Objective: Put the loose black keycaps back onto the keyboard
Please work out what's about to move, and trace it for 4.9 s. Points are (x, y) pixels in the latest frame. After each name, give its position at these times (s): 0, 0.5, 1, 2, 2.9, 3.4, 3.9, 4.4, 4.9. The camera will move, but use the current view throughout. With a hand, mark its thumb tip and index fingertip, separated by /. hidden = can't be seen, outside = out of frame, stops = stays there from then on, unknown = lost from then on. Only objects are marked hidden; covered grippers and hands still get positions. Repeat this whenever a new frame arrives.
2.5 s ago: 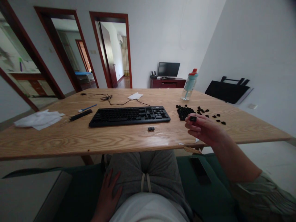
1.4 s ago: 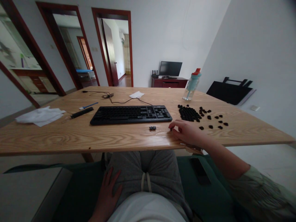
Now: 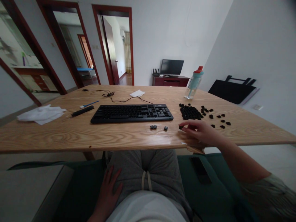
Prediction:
black keycap: (181, 127) (174, 130) (172, 130) stops
black keycap: (213, 126) (213, 126) (213, 126) (213, 126) (192, 126) (184, 126) (178, 130) stops
right hand: (183, 129)/(179, 128) (177, 131)/(174, 130) (175, 132)/(173, 131) (173, 131)/(171, 131) (193, 125)/(189, 125) (185, 123)/(181, 126) (178, 128)/(176, 132) (193, 121)/(190, 121) (212, 125)/(211, 127)

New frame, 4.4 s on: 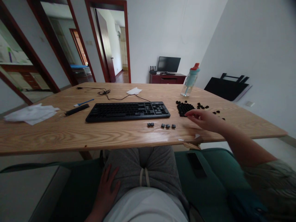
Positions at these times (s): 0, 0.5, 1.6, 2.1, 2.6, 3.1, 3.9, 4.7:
black keycap: (217, 122) (216, 121) (179, 125) (181, 128) (180, 124) (179, 126) (182, 128) (182, 128)
black keycap: (207, 113) (207, 113) (207, 113) (207, 113) (207, 113) (207, 113) (206, 113) (188, 112)
right hand: (190, 118)/(187, 118) (208, 122)/(207, 123) (180, 125)/(179, 125) (181, 123)/(180, 124) (181, 127)/(181, 126) (180, 126)/(180, 127) (203, 112)/(206, 115) (190, 110)/(183, 111)

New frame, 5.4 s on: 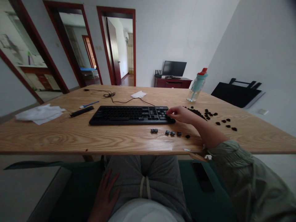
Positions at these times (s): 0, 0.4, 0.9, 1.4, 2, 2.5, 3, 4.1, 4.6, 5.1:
black keycap: (218, 123) (218, 123) (218, 123) (218, 123) (218, 123) (218, 123) (218, 123) (218, 123) (218, 123) (200, 117)
right hand: (169, 115)/(166, 115) (168, 115)/(166, 115) (168, 117)/(166, 116) (169, 117)/(166, 116) (169, 116)/(166, 117) (170, 119)/(166, 118) (170, 120)/(165, 118) (185, 176)/(170, 172) (186, 196)/(178, 186) unknown

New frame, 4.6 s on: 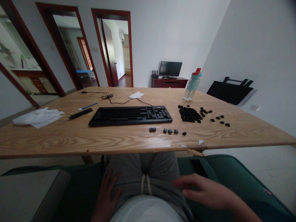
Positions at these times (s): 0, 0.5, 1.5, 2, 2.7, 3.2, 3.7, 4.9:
black keycap: (212, 120) (195, 115) (161, 104) (160, 106) (157, 110) (156, 112) stops
left hand: (117, 186)/(119, 174) (117, 186)/(119, 174) (160, 110)/(162, 102) (160, 108)/(160, 106) (156, 113)/(157, 112) stops

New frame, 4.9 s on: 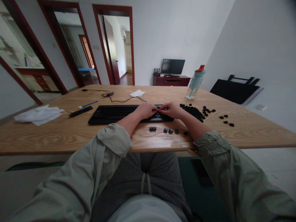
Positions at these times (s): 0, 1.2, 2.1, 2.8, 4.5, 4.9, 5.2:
black keycap: (226, 122) (226, 122) (226, 122) (226, 122) (205, 104) (211, 103) (200, 104)
right hand: (160, 111)/(158, 112) (159, 111)/(159, 112) (174, 98)/(170, 99) (226, 103)/(222, 103) (207, 106)/(204, 105) (212, 104)/(208, 103) unknown

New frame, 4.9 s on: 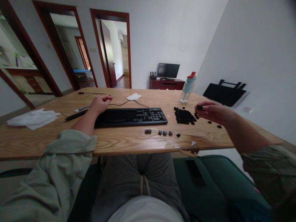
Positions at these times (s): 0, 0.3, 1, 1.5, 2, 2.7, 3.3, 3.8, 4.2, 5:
black keycap: (199, 108) (190, 109) (165, 111) (158, 111) (157, 113) stops
left hand: (110, 100)/(112, 99) (110, 100)/(113, 99) (114, 102)/(116, 101) (115, 103)/(117, 102) stops

